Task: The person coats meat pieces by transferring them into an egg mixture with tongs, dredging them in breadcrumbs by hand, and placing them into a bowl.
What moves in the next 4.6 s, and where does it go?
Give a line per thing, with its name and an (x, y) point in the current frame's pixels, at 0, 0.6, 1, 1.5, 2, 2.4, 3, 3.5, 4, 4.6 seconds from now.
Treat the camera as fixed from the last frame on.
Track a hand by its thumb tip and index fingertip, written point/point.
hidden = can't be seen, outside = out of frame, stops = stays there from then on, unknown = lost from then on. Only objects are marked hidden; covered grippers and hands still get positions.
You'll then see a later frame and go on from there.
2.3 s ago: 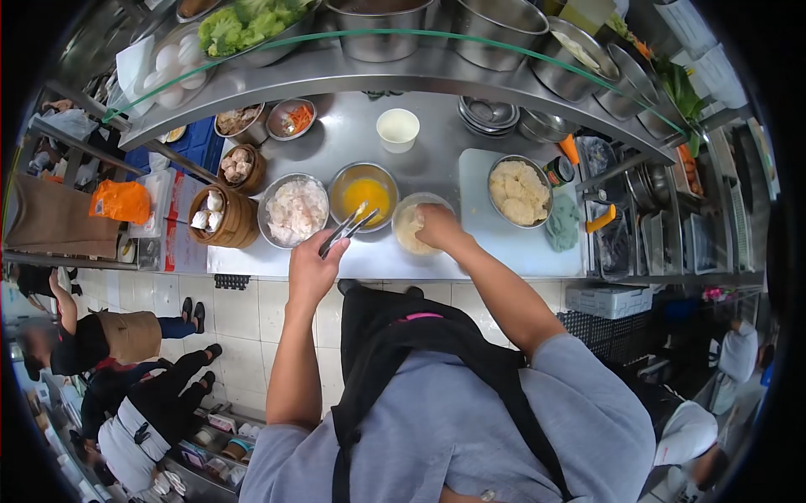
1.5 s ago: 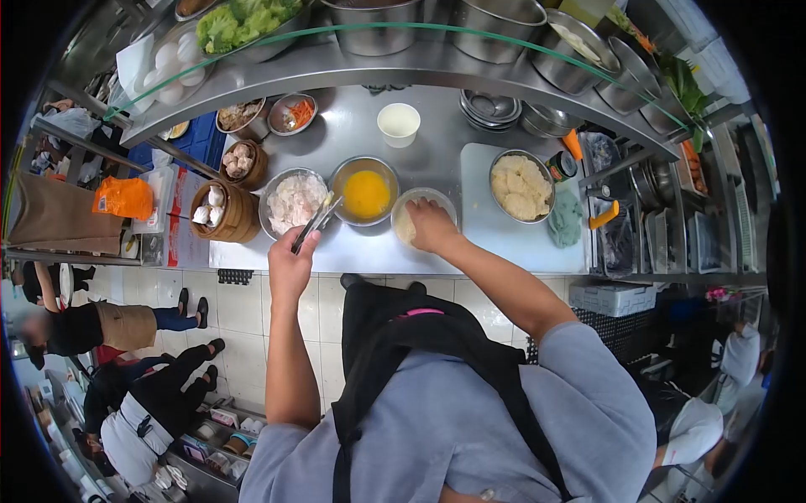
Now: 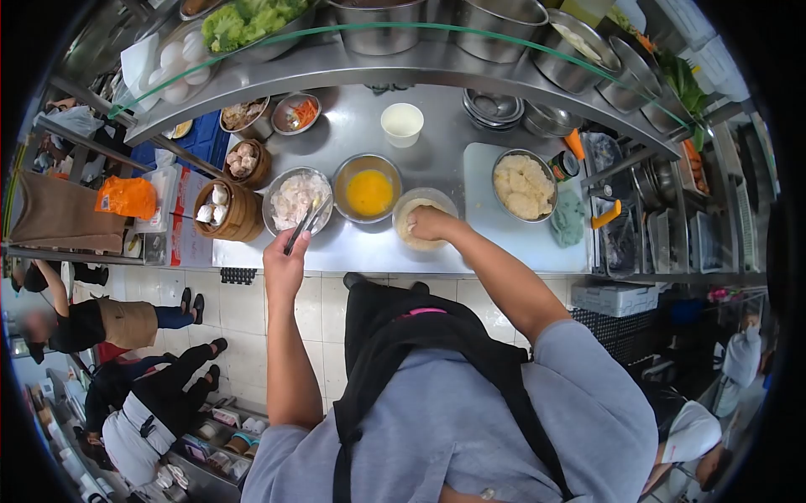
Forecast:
metal tongs: (306, 223) (294, 221) (277, 223) (295, 218) (306, 219) (300, 217) (287, 222) (309, 221) (355, 197) (366, 195)
meat piece: hidden (427, 213) (416, 220) (419, 216) (458, 193) (530, 182) (520, 181) (514, 180) hidden hidden
left hand: (306, 234)/(304, 233) (293, 232)/(289, 234) (276, 233)/(266, 235) (293, 226)/(286, 233) (302, 225)/(292, 229) (297, 225)/(286, 230) (285, 234)/(273, 234) (305, 225)/(294, 230) (355, 194)/(336, 200) (368, 206)/(354, 207)
right hand: (416, 228)/(413, 224) (428, 217)/(426, 206) (418, 229)/(416, 222) (421, 225)/(423, 209) (471, 198)/(467, 190) (534, 176)/(535, 170) (516, 189)/(520, 186) (509, 185)/(511, 181) (489, 190)/(487, 185) (486, 204)/(483, 198)

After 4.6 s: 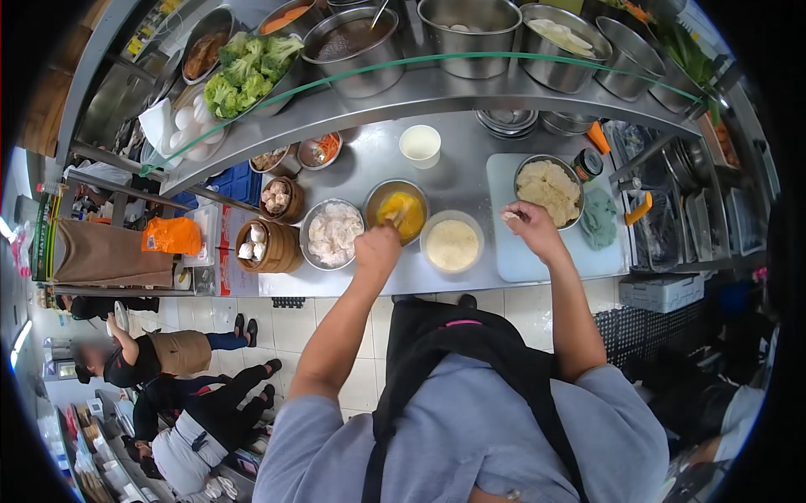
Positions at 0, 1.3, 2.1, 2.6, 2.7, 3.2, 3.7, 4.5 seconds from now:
metal tongs: (392, 223) (355, 210) (395, 230) (420, 259) (416, 258) (367, 260) (326, 252) (342, 246)
meat piece: (402, 207) (376, 191) (420, 211) (449, 255) (448, 255) (447, 251) (445, 248) hidden
left hand: (394, 233)/(382, 235) (359, 219)/(349, 221) (396, 243)/(385, 239) (413, 275)/(404, 263) (408, 273)/(399, 258) (356, 279)/(346, 271) (315, 265)/(308, 260) (328, 257)/(323, 254)
right hand: (506, 220)/(503, 214) (451, 249)/(437, 230) (470, 220)/(464, 208) (454, 250)/(453, 234) (454, 251)/(449, 234) (453, 247)/(447, 222) (454, 254)/(452, 238) (448, 255)/(445, 253)

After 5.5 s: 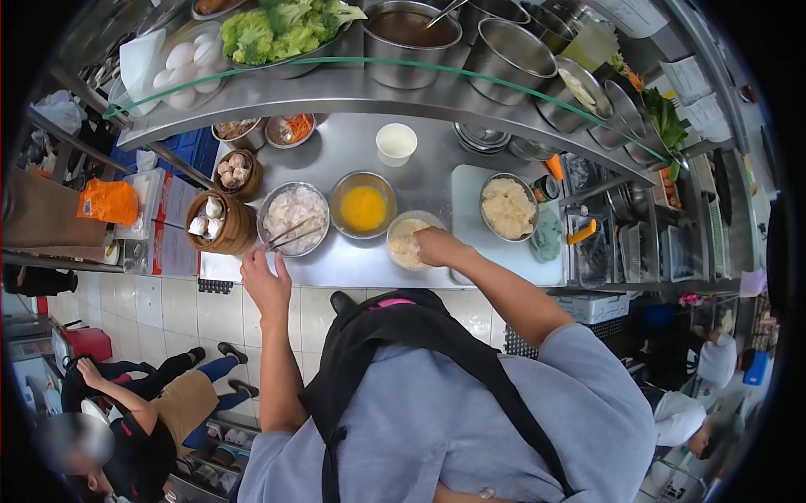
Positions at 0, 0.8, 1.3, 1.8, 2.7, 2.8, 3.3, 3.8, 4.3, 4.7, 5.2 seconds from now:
left hand: (278, 255)/(266, 245) (276, 297)/(271, 287) (279, 299)/(276, 290) (281, 302)/(278, 294) (282, 306)/(281, 299) (282, 307)/(280, 300) (285, 305)/(284, 300) (283, 310)/(283, 306) (286, 310)/(287, 310) (322, 318)/(322, 317) (415, 284)/(415, 282)
right hand: (422, 251)/(418, 245) (407, 249)/(403, 248) (405, 247)/(402, 228) (407, 248)/(404, 246) (411, 245)/(411, 230) (416, 242)/(414, 228) (409, 249)/(407, 247) (404, 253)/(403, 248) (401, 251)/(403, 230) (402, 249)/(399, 227) (399, 250)/(399, 234)

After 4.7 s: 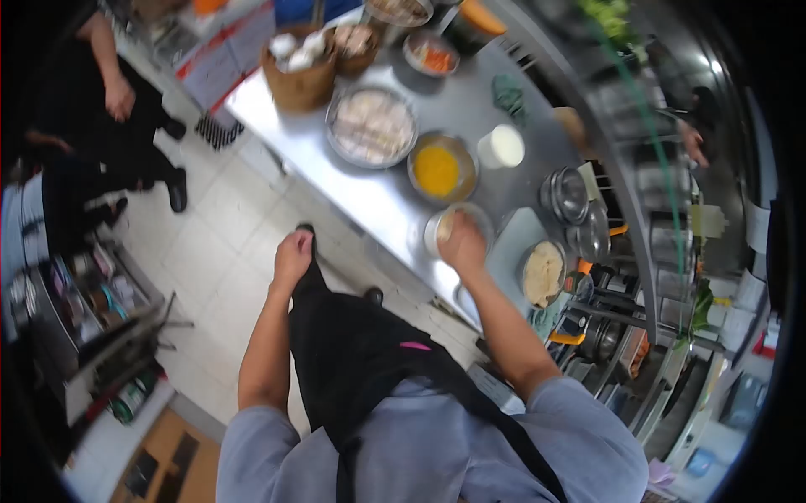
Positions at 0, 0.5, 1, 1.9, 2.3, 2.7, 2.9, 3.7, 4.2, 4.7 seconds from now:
white shallow bowl: hidden hidden hidden (380, 207) hidden hidden hidden (301, 261) (484, 91) (479, 112)
left hand: (309, 238)/(308, 237) (407, 273)/(407, 272) (450, 287)/(446, 289) (402, 195)/(390, 188) (416, 206)/(405, 196) (413, 215)/(405, 204) (408, 219)/(402, 207) (257, 264)/(267, 231) (450, 83)/(448, 70) (448, 100)/(444, 102)
right hand: (443, 235)/(456, 214) (439, 234)/(451, 220) (440, 235)/(452, 223) (448, 237)/(459, 216) (441, 235)/(451, 222) (448, 232)/(452, 223) (449, 233)/(454, 224) (450, 234)/(460, 219) (458, 239)/(465, 226) (460, 236)/(459, 224)

